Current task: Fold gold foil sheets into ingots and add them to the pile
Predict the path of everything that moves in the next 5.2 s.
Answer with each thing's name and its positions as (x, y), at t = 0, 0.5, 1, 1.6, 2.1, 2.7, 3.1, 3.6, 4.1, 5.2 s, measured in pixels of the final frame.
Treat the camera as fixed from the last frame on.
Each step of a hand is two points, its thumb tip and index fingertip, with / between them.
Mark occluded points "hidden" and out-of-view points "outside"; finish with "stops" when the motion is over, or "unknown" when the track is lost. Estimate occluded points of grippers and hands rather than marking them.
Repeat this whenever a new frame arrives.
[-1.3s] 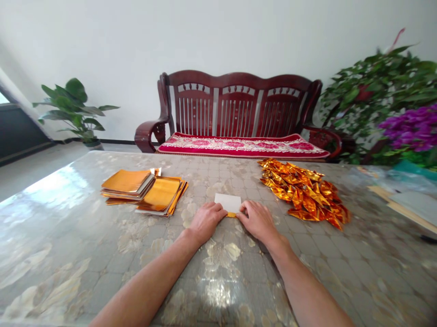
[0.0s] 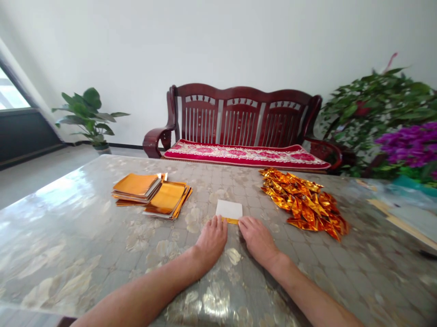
gold foil sheet: (229, 213) (238, 221) (236, 233) (231, 229) (230, 230) (235, 230) (233, 226) (234, 220) (231, 221) (231, 221)
left hand: (222, 231)/(226, 221) (226, 221)/(228, 222) (227, 228)/(235, 223) (225, 222)/(227, 218) (225, 218)/(227, 215) (234, 241)/(231, 227) (227, 234)/(229, 227) (230, 221)/(227, 228) (223, 217)/(220, 221) (220, 218)/(218, 219)
right hand: (244, 228)/(238, 226) (231, 243)/(223, 242) (241, 218)/(229, 211) (239, 220)/(237, 216) (241, 221)/(237, 220) (246, 242)/(238, 226) (244, 231)/(239, 226) (245, 217)/(244, 224) stops

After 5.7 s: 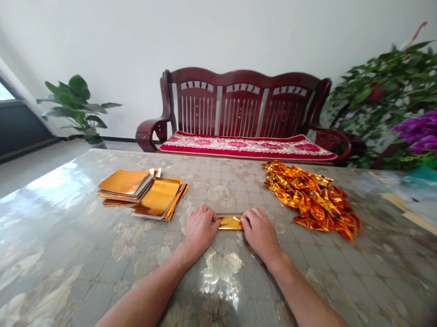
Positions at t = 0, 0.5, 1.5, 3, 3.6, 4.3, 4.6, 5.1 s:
left hand: (217, 220)/(216, 223) (217, 222)/(215, 223) (215, 219)/(214, 222) (221, 219)/(221, 221) (227, 233)/(232, 232) (233, 241)/(235, 225) (237, 250)/(236, 225) (237, 250)/(236, 226)

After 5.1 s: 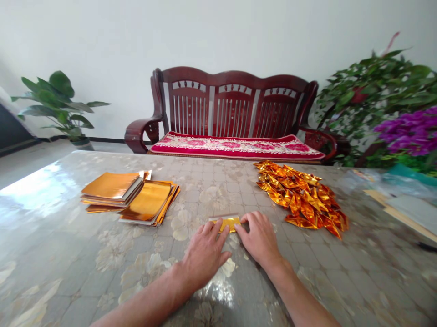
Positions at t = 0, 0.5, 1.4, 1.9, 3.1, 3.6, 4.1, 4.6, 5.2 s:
left hand: (230, 252)/(229, 227) (230, 251)/(229, 227) (211, 257)/(217, 231) (209, 236)/(223, 234) (216, 218)/(215, 221) (214, 219)/(215, 223) (214, 219)/(213, 223) (215, 218)/(214, 223) (213, 220)/(218, 220)
right hand: (238, 224)/(242, 223) (234, 224)/(240, 219) (241, 221)/(243, 218) (227, 232)/(222, 230) (226, 226)/(227, 229) (226, 223)/(227, 225) (224, 223)/(226, 226) (226, 221)/(227, 226) (229, 220)/(229, 223)

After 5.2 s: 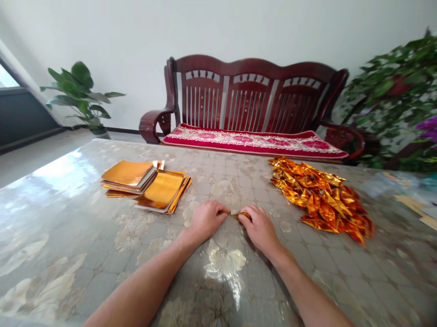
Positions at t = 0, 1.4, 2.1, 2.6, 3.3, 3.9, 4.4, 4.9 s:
left hand: (225, 214)/(230, 214) (242, 218)/(243, 218) (240, 217)/(242, 217) (240, 217)/(241, 217) (242, 215)/(239, 217) (235, 214)/(233, 215) (220, 218)/(233, 220) (220, 219)/(232, 221)

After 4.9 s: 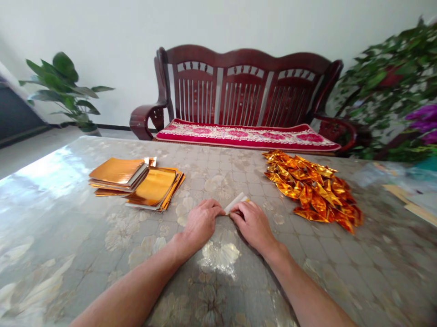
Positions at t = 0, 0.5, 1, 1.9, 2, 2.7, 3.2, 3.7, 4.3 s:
left hand: (214, 214)/(225, 216) (212, 214)/(225, 216) (212, 213)/(225, 216) (221, 222)/(226, 222) (221, 223)/(225, 223) (221, 225)/(225, 224) (222, 226)/(225, 225) (227, 224)/(229, 225) (230, 228)/(235, 223)
right hand: (231, 213)/(232, 215) (233, 211)/(233, 215) (233, 211)/(233, 215) (234, 211)/(236, 215) (235, 212)/(237, 215) (242, 209)/(242, 217) (243, 210)/(244, 216) (243, 210)/(244, 215) (240, 210)/(247, 210)

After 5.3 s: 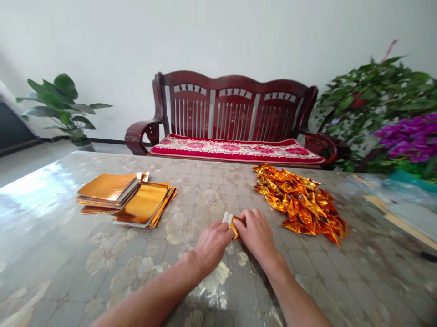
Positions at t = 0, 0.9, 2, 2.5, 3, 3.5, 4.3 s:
gold foil sheet: (231, 225) (238, 235) (233, 239) stops
left hand: (232, 240)/(231, 241) (238, 243)/(236, 236) (229, 239)/(231, 236) (231, 239)/(232, 233) (231, 241)/(231, 230) (231, 243)/(235, 227) (232, 241)/(236, 226)
right hand: (238, 219)/(241, 221) (237, 222)/(238, 224) (239, 223)/(236, 225) (241, 226)/(233, 226) (241, 230)/(233, 230) (247, 232)/(236, 230) (247, 231)/(242, 231)

